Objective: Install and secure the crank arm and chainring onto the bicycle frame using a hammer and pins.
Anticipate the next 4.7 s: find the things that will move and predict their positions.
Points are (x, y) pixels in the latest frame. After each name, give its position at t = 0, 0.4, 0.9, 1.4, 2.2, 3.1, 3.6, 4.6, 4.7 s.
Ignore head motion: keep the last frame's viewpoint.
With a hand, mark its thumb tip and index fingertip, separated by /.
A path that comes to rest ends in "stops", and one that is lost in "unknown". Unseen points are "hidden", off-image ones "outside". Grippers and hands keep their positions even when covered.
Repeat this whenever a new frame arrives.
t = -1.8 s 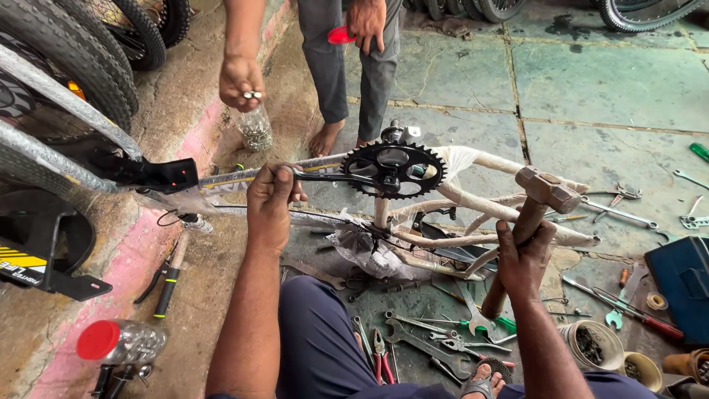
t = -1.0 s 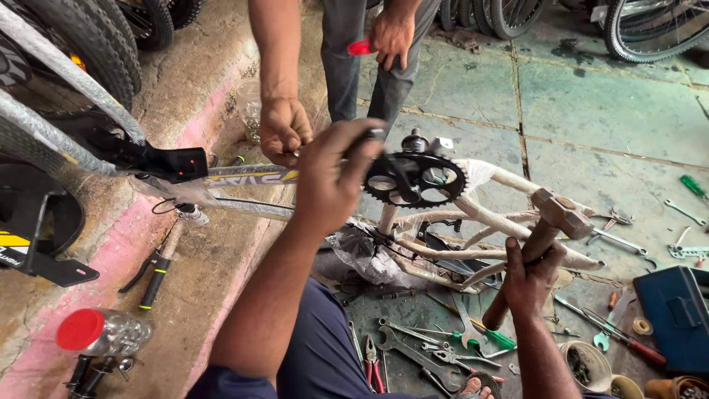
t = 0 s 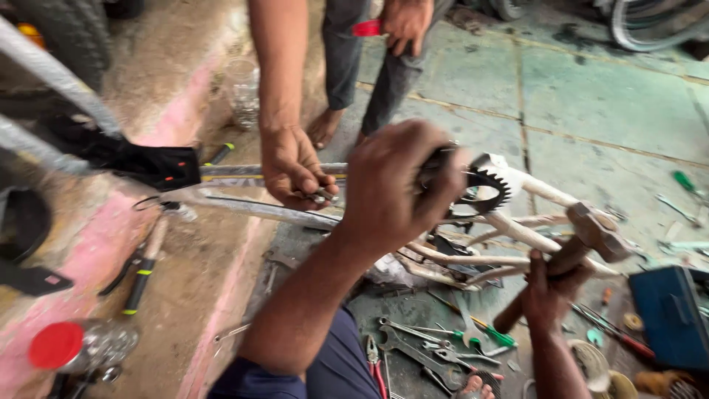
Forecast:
wooden-handled hammer: (561, 264) (554, 257) (556, 255) (559, 250) (544, 253) (543, 247) (516, 301) (445, 296) (442, 304)
black crank arm with chainring: (465, 186) (450, 189) (467, 187) (467, 187) (467, 187) (467, 187) hidden hidden hidden
small steel cotter pin: hidden hidden hidden (279, 214) (313, 220) (314, 237) hidden hidden hidden
left hand: (473, 162)/(461, 160) (340, 198)/(328, 179) (254, 258)/(264, 241) (251, 218)/(279, 191) (304, 218)/(304, 203) (314, 243)/(321, 233) (276, 306)/(273, 303) (275, 302)/(272, 304) (266, 284)/(263, 284)
right hand: (534, 254)/(570, 253) (532, 255)/(568, 257) (535, 254)/(572, 254) (542, 255)/(576, 251) (528, 251)/(567, 245) (523, 248)/(563, 239) (491, 290)/(515, 288) (424, 303)/(424, 292) (424, 294)/(422, 290)

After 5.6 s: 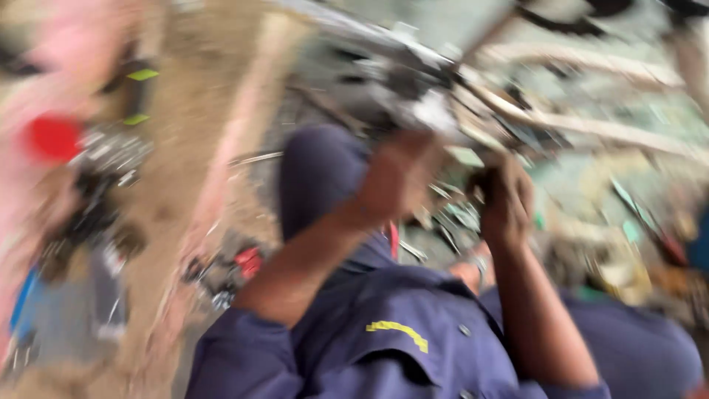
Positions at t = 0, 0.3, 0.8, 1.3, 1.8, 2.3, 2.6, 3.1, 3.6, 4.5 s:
small steel cotter pin: hidden (452, 122) (438, 109) (429, 134) (421, 153) (415, 169) (410, 156) (437, 160) (470, 165) (460, 148)
small silver spanner: hidden hidden hidden hidden hidden hidden hidden hidden (517, 171) (481, 174)
left hand: (455, 193)/(446, 157) (449, 128)/(443, 123) (448, 118)/(447, 114) (478, 118)/(473, 125) (448, 172)/(445, 182) (414, 164)/(409, 169) (412, 162)/(409, 161) (477, 152)/(481, 153) (478, 152)/(477, 157) (466, 143)/(478, 146)
right hand: (510, 162)/(480, 166) (454, 195)/(462, 197) (471, 212)/(477, 212) (462, 216)/(462, 200) (435, 213)/(438, 213) (432, 221)/(434, 217) (433, 220)/(436, 218) (501, 174)/(498, 169) (535, 178)/(542, 166) (485, 186)/(502, 186)

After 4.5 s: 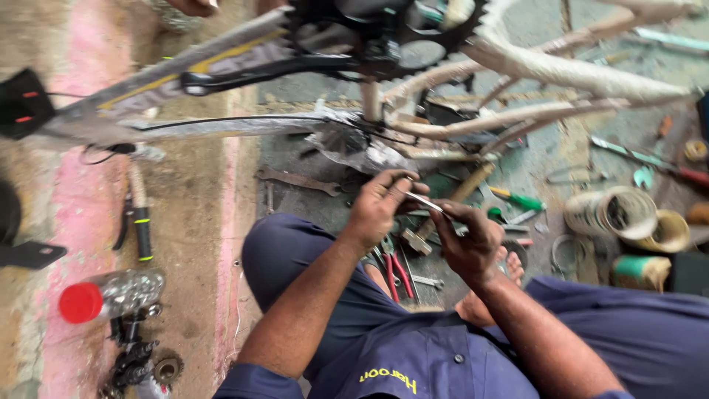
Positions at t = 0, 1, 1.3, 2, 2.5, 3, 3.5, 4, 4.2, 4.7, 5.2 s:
small steel cotter pin: (401, 186) (423, 189) (420, 186) (427, 194) hidden hidden hidden hidden hidden (361, 215) (406, 195)
small steel cotter pin: hidden hidden hidden hidden hidden (278, 230) (291, 224) (189, 226) (185, 230) (171, 242) (171, 242)
small silver spanner: (427, 203) (443, 200) (434, 203) (434, 213) hidden hidden hidden hidden hidden hidden hidden
left hand: (403, 181)/(417, 177) (431, 204)/(429, 184) (422, 199)/(429, 178) (429, 208)/(434, 188) (274, 209)/(280, 183) (279, 251)/(284, 253) (288, 232)/(287, 232) (196, 234)/(188, 236) (216, 243)/(215, 241) (349, 191)/(361, 193) (400, 176)/(411, 179)
right hand: (435, 212)/(448, 208) (455, 212)/(444, 209) (445, 212)/(433, 214) (446, 222)/(438, 231) (474, 192)/(417, 175) (484, 252)/(484, 247) (494, 258)/(492, 251) (496, 255)/(493, 247) (479, 243)/(473, 230) (472, 224)/(481, 214) (477, 238)/(478, 234)

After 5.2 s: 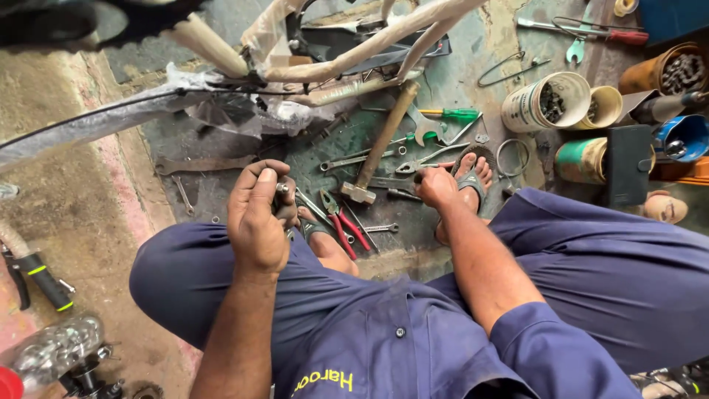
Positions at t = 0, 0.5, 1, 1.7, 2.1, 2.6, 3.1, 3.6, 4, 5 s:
small steel cotter pin: (281, 191) (281, 191) (263, 190) (243, 198) (228, 212) hidden hidden hidden hidden (291, 210)
bare metal pliers: (419, 168) (387, 172) (344, 177) (325, 221) (324, 211) (302, 219) (300, 210) (330, 190) (364, 212) (363, 235)
left hand: (266, 172)/(282, 170) (264, 175)/(283, 171) (242, 181)/(263, 176) (216, 193)/(228, 179) (204, 206)/(222, 192) (211, 218)/(229, 194) (223, 207)/(253, 196) (266, 199)/(286, 195) (254, 193)/(269, 179) (269, 193)/(288, 173)
right hand: (415, 186)/(417, 181) (413, 184)/(415, 183) (356, 216)/(354, 210) (322, 272)/(323, 249) (327, 248)/(324, 259) (305, 265)/(304, 225) (319, 257)/(308, 248) (350, 186)/(337, 174) (367, 227)/(379, 218) (306, 204)/(302, 188)

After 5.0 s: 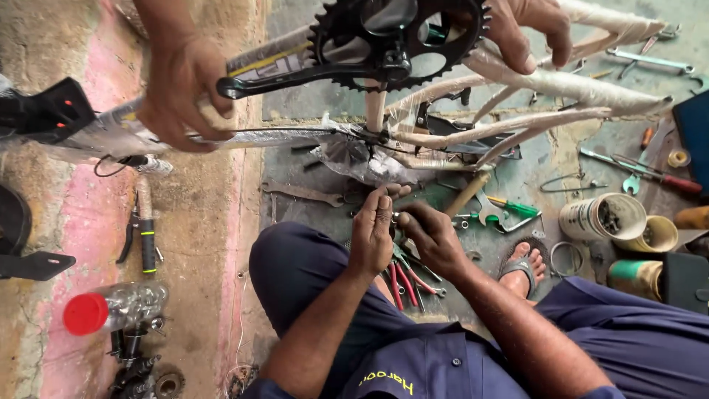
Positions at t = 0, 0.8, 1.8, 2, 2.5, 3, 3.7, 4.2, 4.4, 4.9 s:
black crank arm with chainring: (388, 42) (388, 42) (388, 42) (388, 42) (376, 66) (391, 70) (378, 82) (421, 71) (376, 49) (376, 49)
left hand: (385, 197)/(400, 187) (389, 199)/(397, 193) (357, 179)/(340, 160) (379, 124)/(307, 66) (400, 135)/(386, 107) (462, 145)/(467, 125) (466, 147)/(468, 141) (273, 88)/(254, 54) (296, 101)/(280, 87) (441, 158)/(430, 126)
right hand: (403, 218)/(402, 205) (408, 233)/(408, 229) (432, 274)/(434, 275) (433, 281)/(428, 278) (428, 278)/(426, 271) (432, 281)/(431, 273) (428, 271)/(430, 267) (429, 268)/(433, 258) (431, 270)/(434, 260) (437, 265)/(437, 255)

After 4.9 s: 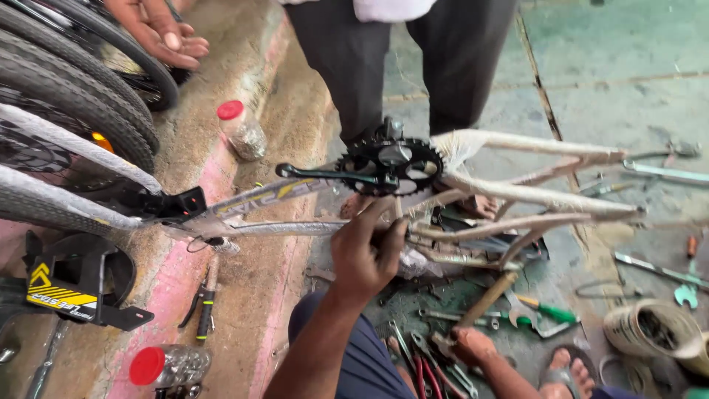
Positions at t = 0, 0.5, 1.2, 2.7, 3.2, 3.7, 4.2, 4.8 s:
wooden-handled hammer: (479, 310) (479, 310) (479, 310) hidden hidden (487, 288) (494, 324) (503, 327)
small steel cotter pin: hidden hidden hidden hidden hidden hidden (368, 149) (362, 130)
left hand: (402, 224)/(393, 200) (398, 262)/(395, 244) (399, 265)/(394, 253) unknown
right hand: (450, 345)/(451, 335) (459, 346)/(466, 342) (457, 313)/(457, 309) unknown

